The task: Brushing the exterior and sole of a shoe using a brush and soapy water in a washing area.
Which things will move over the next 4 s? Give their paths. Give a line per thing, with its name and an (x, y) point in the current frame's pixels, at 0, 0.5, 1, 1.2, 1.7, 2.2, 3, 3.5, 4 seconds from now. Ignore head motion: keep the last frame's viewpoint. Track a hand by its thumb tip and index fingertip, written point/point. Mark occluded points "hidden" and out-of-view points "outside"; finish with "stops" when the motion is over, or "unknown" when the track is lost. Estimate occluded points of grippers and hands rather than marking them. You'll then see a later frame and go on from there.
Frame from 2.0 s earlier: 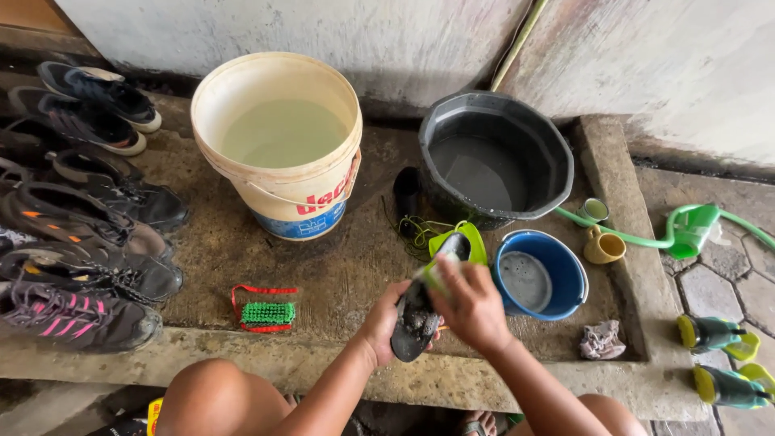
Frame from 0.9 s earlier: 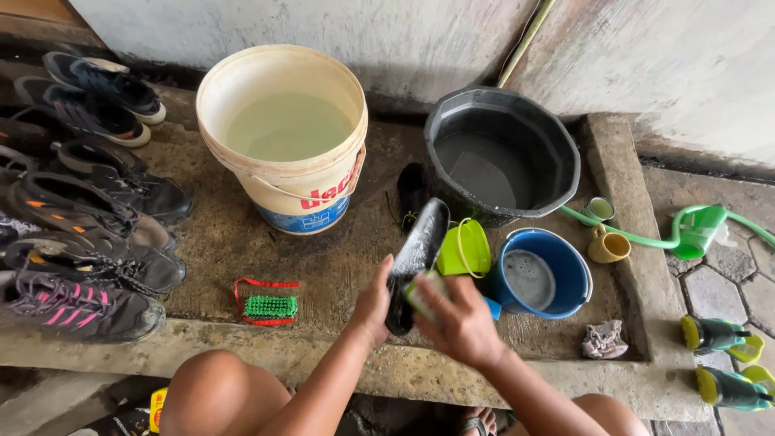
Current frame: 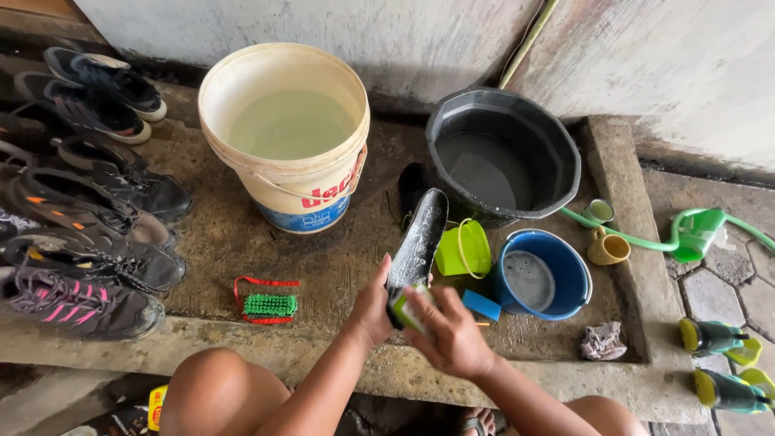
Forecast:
black shoe insole: (415, 254) (414, 260) (410, 255) (412, 260) (418, 258) (417, 261) (432, 295) (417, 321) (417, 324)
lime green scrub brush with white bristles: (411, 309) (405, 321) (404, 315) (426, 288) (419, 301) (403, 317) (464, 270) (445, 268) (457, 264)
left hand: (385, 255)/(410, 274) (386, 262)/(392, 267) (380, 261)/(389, 270) (386, 255)/(382, 269) (386, 260)/(398, 283) (390, 268)/(401, 280) (417, 277)/(441, 282) (416, 275)/(436, 258) (410, 279)/(431, 267)
right hand: (407, 331)/(405, 293) (398, 342)/(395, 302) (400, 330)/(401, 296) (421, 298)/(427, 262) (412, 316)/(415, 279) (395, 337)/(405, 292) (466, 269)/(476, 239) (436, 279)/(443, 251) (449, 269)/(457, 242)

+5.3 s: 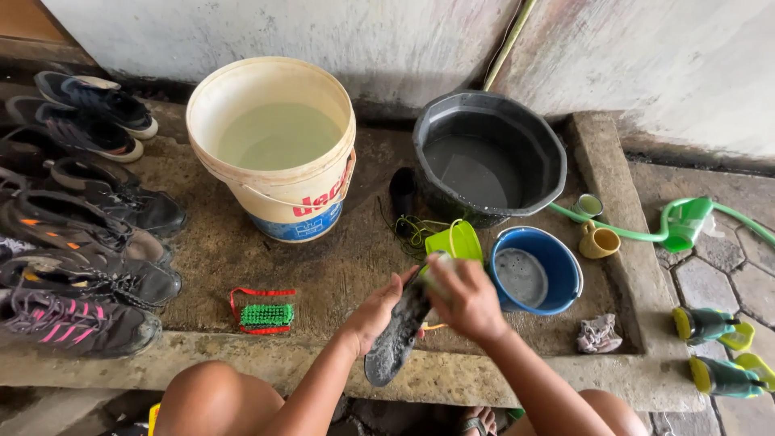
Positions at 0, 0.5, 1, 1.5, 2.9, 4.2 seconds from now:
black shoe insole: (401, 327) (404, 331) (408, 326) (408, 324) (403, 307) (416, 314)
lime green scrub brush with white bristles: (435, 272) (450, 265) (460, 264) (449, 273) (444, 283) (452, 260)
left hand: (396, 272)/(421, 263) (396, 274)/(421, 265) (398, 275)/(422, 270) (401, 279)/(417, 266) (407, 288)/(406, 253) (419, 329)/(430, 302)
right hand: (432, 283)/(425, 270) (441, 279)/(441, 250) (448, 275)/(449, 246) (438, 286)/(437, 257) (435, 296)/(441, 264) (445, 266)/(456, 236)

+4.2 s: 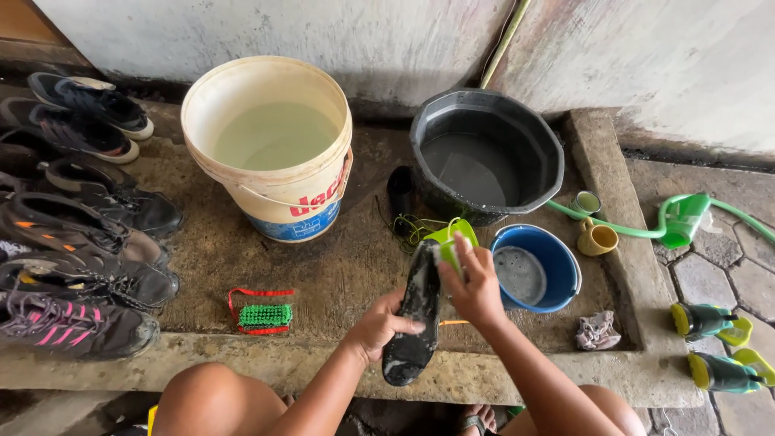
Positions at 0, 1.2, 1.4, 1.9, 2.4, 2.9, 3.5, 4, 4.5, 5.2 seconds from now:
black shoe insole: (417, 312) (404, 296) (419, 310) (409, 297) (403, 308) (418, 321) (420, 322) (413, 324) (416, 329) hidden
lime green scrub brush with white bristles: (452, 258) (423, 313) (457, 264) (429, 280) (416, 306) (448, 261) (448, 272) (433, 283) (453, 276) (420, 292)
left hand: (420, 327)/(430, 300) (392, 279)/(405, 284) (415, 281)/(417, 279) (423, 332)/(427, 292) (404, 334)/(418, 304) (419, 343)/(433, 317) (430, 338)/(433, 300) (402, 339)/(428, 297) (431, 327)/(431, 294) (421, 305)/(427, 301)
right hand: (445, 264)/(456, 234) (420, 310)/(429, 280) (460, 251)/(468, 230) (420, 296)/(423, 262) (413, 321)/(400, 293) (437, 272)/(444, 241) (443, 278)/(452, 246) (420, 297)/(429, 262) (456, 264)/(459, 240) (410, 299)/(410, 268)

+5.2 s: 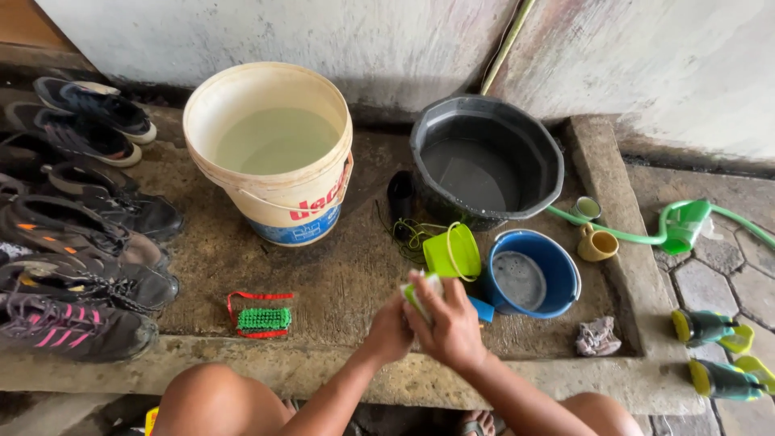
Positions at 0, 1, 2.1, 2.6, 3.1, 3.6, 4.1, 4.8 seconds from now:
black shoe insole: hidden (400, 321) (412, 330) (413, 337) (397, 291) (379, 263) (402, 255) (416, 317)
lime green scrub brush with white bristles: (420, 294) (436, 304) (443, 270) (438, 281) (416, 316) (443, 293) (501, 264) (466, 268)
left hand: (421, 307)/(427, 303) (409, 295)/(411, 268) (418, 319)/(426, 289) (411, 329)/(433, 305) (400, 288)/(394, 259) (370, 266)/(356, 259) (385, 269)/(366, 246) (426, 335)/(437, 296)
right hand: (410, 301)/(410, 270) (433, 298)/(435, 274) (428, 278)/(436, 252) (429, 289)/(431, 260) (411, 315)/(423, 290) (452, 271)/(448, 273) (528, 242)/(502, 227) (466, 255)/(472, 229)

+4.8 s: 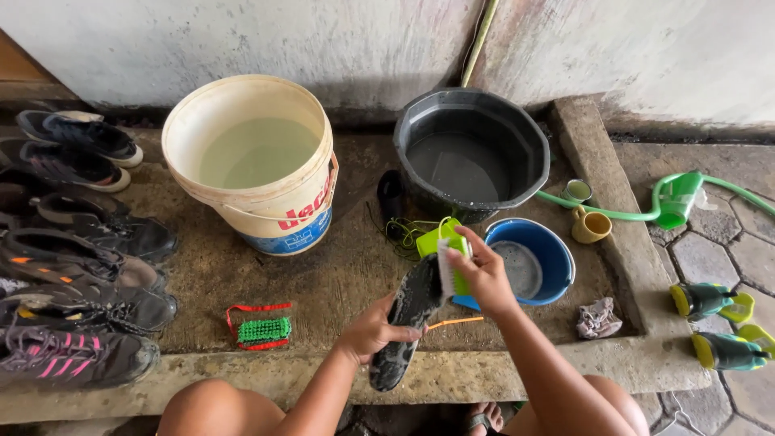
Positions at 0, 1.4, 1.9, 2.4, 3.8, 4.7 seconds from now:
black shoe insole: (407, 320) (395, 331) (397, 320) (395, 321) (401, 321) (391, 335)
lime green scrub brush with white bristles: (453, 266) (408, 295) (409, 293) (428, 287) (442, 287) (427, 305)
left hand: (417, 337)/(426, 297) (395, 342)/(415, 303) (399, 329)/(408, 303) (405, 337)/(422, 287) (415, 307)/(406, 272) (410, 327)/(422, 294)
right hand: (451, 254)/(456, 226) (397, 316)/(397, 282) (406, 302)/(405, 272) (431, 277)/(434, 254) (443, 266)/(449, 250) (422, 296)/(433, 264)

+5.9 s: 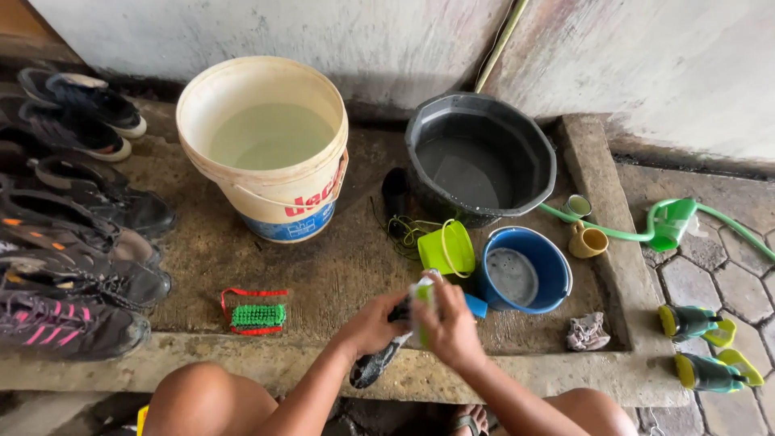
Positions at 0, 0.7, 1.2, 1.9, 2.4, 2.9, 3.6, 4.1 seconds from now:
black shoe insole: (390, 335) (406, 327) (399, 330) (388, 329) (385, 328) (385, 326) (389, 323) (393, 307)
lime green scrub brush with white bristles: (424, 308) (448, 282) (436, 296) (429, 282) (419, 301) (415, 294) (409, 309) (447, 273)
left hand: (414, 326)/(421, 312) (418, 333)/(430, 285) (412, 332)/(429, 288) (403, 338)/(422, 310) (398, 330)/(418, 314) (411, 320)/(424, 294) (404, 319)/(419, 286) (368, 257)/(414, 272)
right hand: (418, 298)/(424, 269) (448, 258)/(456, 239) (437, 278)/(440, 254) (430, 298)/(425, 254) (418, 326)/(404, 281) (429, 304)/(414, 269) (405, 336)/(401, 288) (442, 267)/(457, 240)

